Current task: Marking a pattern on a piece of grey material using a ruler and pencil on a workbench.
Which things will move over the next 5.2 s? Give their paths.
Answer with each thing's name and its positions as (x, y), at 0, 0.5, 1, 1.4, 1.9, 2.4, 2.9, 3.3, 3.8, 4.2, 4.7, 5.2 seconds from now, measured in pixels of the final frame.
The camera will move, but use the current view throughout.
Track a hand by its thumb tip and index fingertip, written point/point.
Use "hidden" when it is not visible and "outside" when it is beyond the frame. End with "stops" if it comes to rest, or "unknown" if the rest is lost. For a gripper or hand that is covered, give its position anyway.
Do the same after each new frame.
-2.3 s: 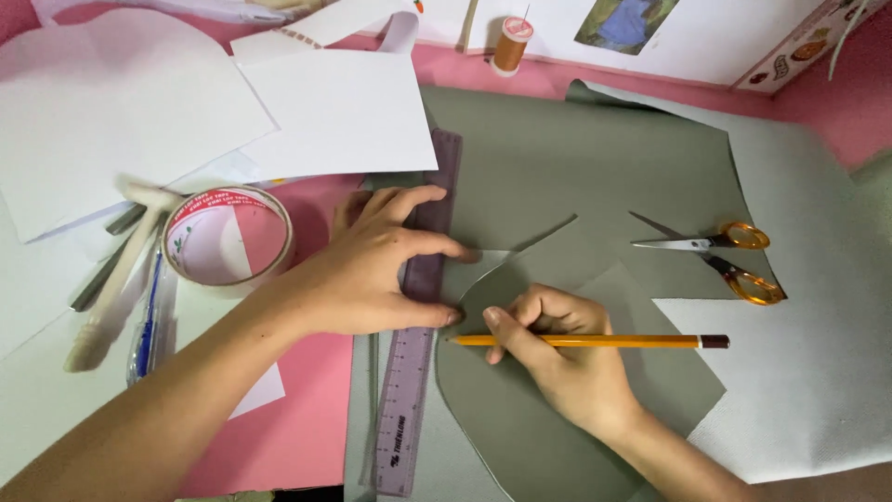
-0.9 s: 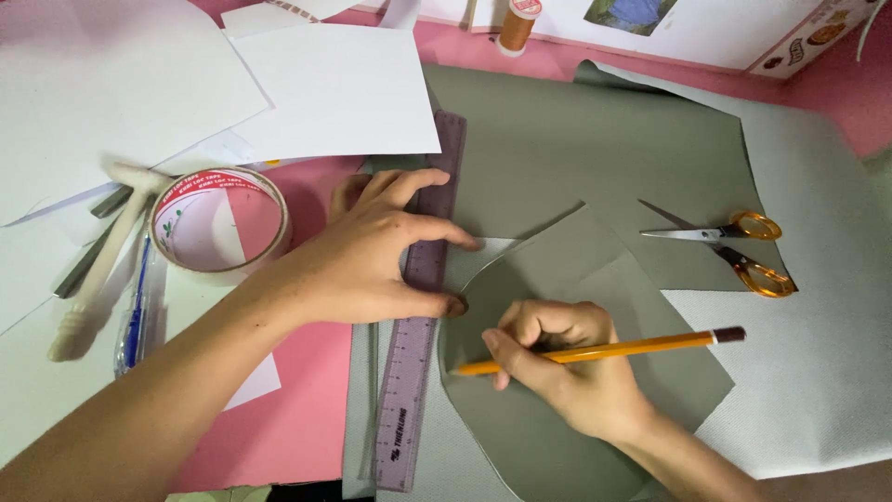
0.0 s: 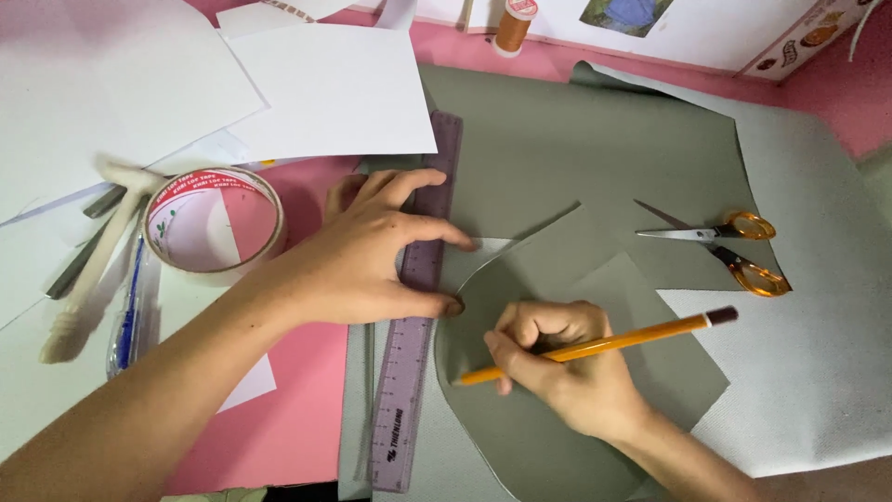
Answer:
orange pencil: (595, 347) (589, 343) (592, 346) (589, 339) (597, 346) (615, 319) (616, 314) (604, 321) (609, 327) (608, 323) (615, 338) (610, 327)
grey material piece with rounded corners: (576, 367) (576, 367) (576, 367) (576, 367) (576, 367) (576, 367) (594, 357) stops
left hand: (454, 317)/(476, 260) (453, 316)/(474, 259) (456, 317)/(474, 261) (454, 315)/(476, 258) (457, 316)/(472, 257) (455, 299)/(475, 249) (461, 289)/(474, 235) (459, 306)/(473, 236) stops
right hand: (487, 338)/(543, 367) (481, 325)/(520, 368) (488, 345)/(550, 370) (480, 329)/(522, 372) (496, 350)/(556, 371) (522, 282)/(547, 335) (502, 303)/(535, 318) (502, 297)/(537, 341) (511, 316)/(576, 347) (506, 309)/(555, 357) (512, 325)/(575, 355) (510, 314)/(561, 360)

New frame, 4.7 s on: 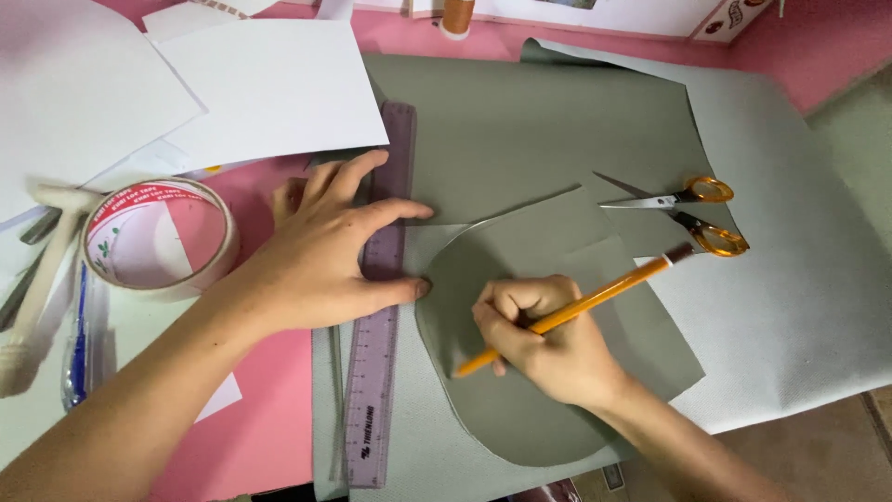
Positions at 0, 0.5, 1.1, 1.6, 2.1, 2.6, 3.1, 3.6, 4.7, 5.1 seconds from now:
orange pencil: (573, 311) (567, 300) (578, 294) (641, 224) (589, 261) (578, 268) (581, 274) (579, 271) (582, 276) (582, 286)
grey material piece with rounded corners: (552, 330) (552, 330) (552, 330) (560, 308) stops
left hand: (422, 296)/(432, 222) (423, 293)/(435, 221) (423, 292)/(432, 224) (438, 291)/(452, 240) (438, 300)/(450, 239) (437, 313)/(451, 238) (436, 281)/(451, 238) stops
right hand: (474, 309)/(536, 331) (471, 298)/(523, 338) (475, 279)/(525, 324) (611, 146)/(593, 192) (478, 238)/(514, 269) (474, 252)/(503, 293) (476, 255)/(510, 295) (471, 256)/(508, 296) (466, 261)/(499, 294) (462, 276)/(505, 311)

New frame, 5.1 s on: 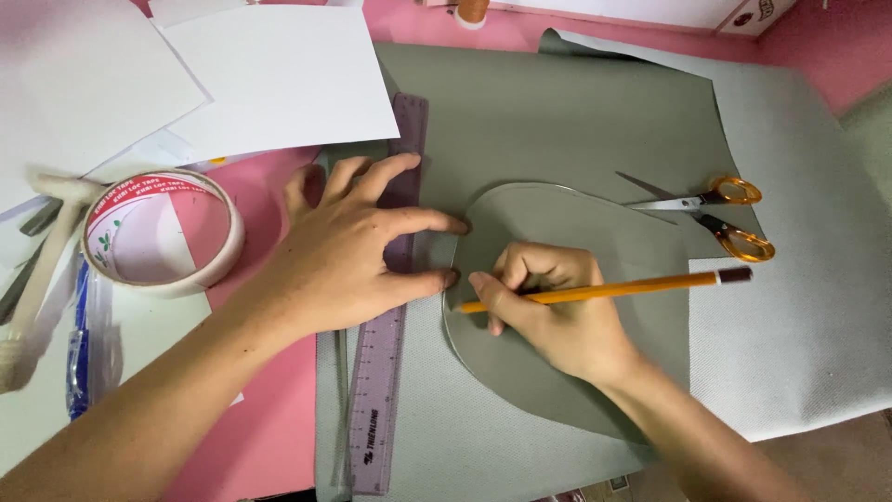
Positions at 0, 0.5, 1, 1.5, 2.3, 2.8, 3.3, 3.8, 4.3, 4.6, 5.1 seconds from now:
orange pencil: (602, 291) (601, 286) (597, 282) (595, 281) (614, 267) (644, 239) (596, 262) (592, 266) (589, 264) stops
grey material piece with rounded corners: (571, 310) (571, 310) (571, 310) (571, 310) (571, 310) (573, 340) (568, 330) stops
left hand: (447, 284)/(463, 238) (450, 285)/(463, 236) (453, 285)/(465, 238) (451, 284)/(464, 236) (451, 276)/(452, 234) (442, 268)/(425, 250) (434, 262)/(453, 239) stops
right hand: (475, 277)/(519, 316) (474, 276)/(525, 310) (474, 275)/(524, 308) (472, 294)/(540, 313) (506, 223)/(536, 283) (525, 179)/(544, 219) (492, 215)/(523, 260) (487, 219)/(515, 267) (480, 223)/(510, 269) (478, 229)/(509, 271) (470, 246)/(508, 287)

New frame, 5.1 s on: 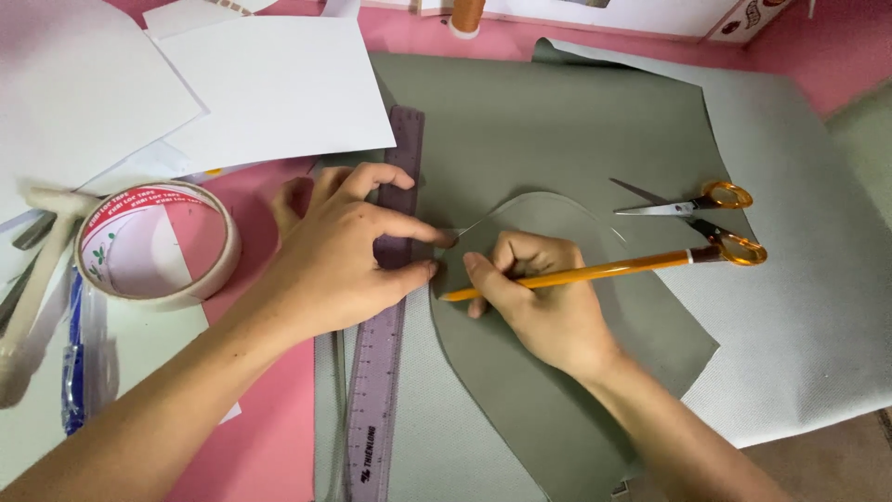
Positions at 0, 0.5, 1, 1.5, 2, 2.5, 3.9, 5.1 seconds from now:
orange pencil: (581, 275) (579, 275) (577, 271) (577, 272) (579, 271) (577, 272) (592, 250) (579, 274)
left hand: (437, 269)/(447, 253) (436, 270)/(447, 254) (436, 269)/(448, 253) (434, 271)/(448, 253) (434, 272)/(448, 252) (437, 274)/(449, 253) (430, 246)/(446, 235) (437, 266)/(446, 245)
right hand: (468, 255)/(506, 295) (468, 268)/(520, 297) (466, 260)/(509, 298) (465, 278)/(529, 301) (465, 275)/(521, 305) (467, 285)/(534, 300) (497, 199)/(522, 249) (464, 251)/(500, 293)

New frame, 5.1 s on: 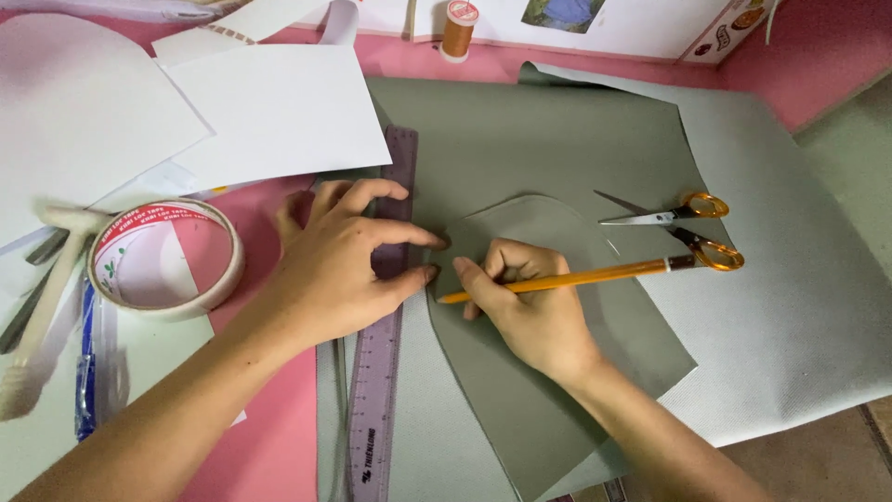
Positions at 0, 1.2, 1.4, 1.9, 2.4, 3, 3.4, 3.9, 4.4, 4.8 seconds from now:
orange pencil: (566, 280) (569, 278) (566, 275) (572, 282) (585, 285) (596, 328) (593, 320) (589, 318) (598, 322) (597, 318)
left hand: (432, 276)/(441, 256) (431, 275)/(442, 255) (435, 273)/(443, 257) (433, 275)/(444, 256) (435, 276)/(443, 256) (447, 317)/(447, 251) stops
right hand: (458, 261)/(493, 300) (456, 272)/(493, 311) (466, 289)/(525, 316) (467, 294)/(529, 318) (475, 275)/(514, 317) (477, 305)/(520, 345) (482, 313)/(533, 355) (472, 302)/(509, 342) (495, 331)/(552, 353) (504, 350)/(556, 357)

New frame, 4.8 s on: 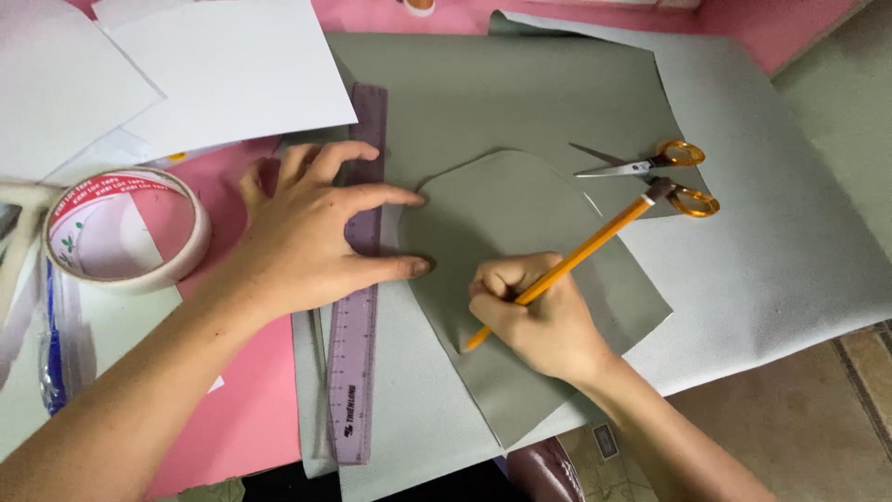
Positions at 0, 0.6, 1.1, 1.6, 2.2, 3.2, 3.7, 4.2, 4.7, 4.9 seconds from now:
orange pencil: (569, 264) (675, 238) (558, 252) (555, 254) (554, 258) (585, 297) (553, 272) (556, 278) (559, 288) (560, 288)
grey material piece with rounded corners: (528, 287) (518, 276) (516, 250) stops
left hand: (427, 274)/(420, 210) (406, 228)/(396, 189) (411, 256)/(417, 217) (412, 256)/(418, 217) (412, 256)/(418, 217) (409, 251)/(416, 220) (416, 265)/(414, 217) stops
right hand: (479, 304)/(529, 305) (644, 173)/(549, 213) (457, 238)/(496, 276) (458, 251)/(508, 288) (464, 271)/(527, 289) (453, 281)/(482, 272) (448, 255)/(476, 293) (452, 273)/(503, 304) (453, 296)/(515, 312) (453, 286)/(511, 312)

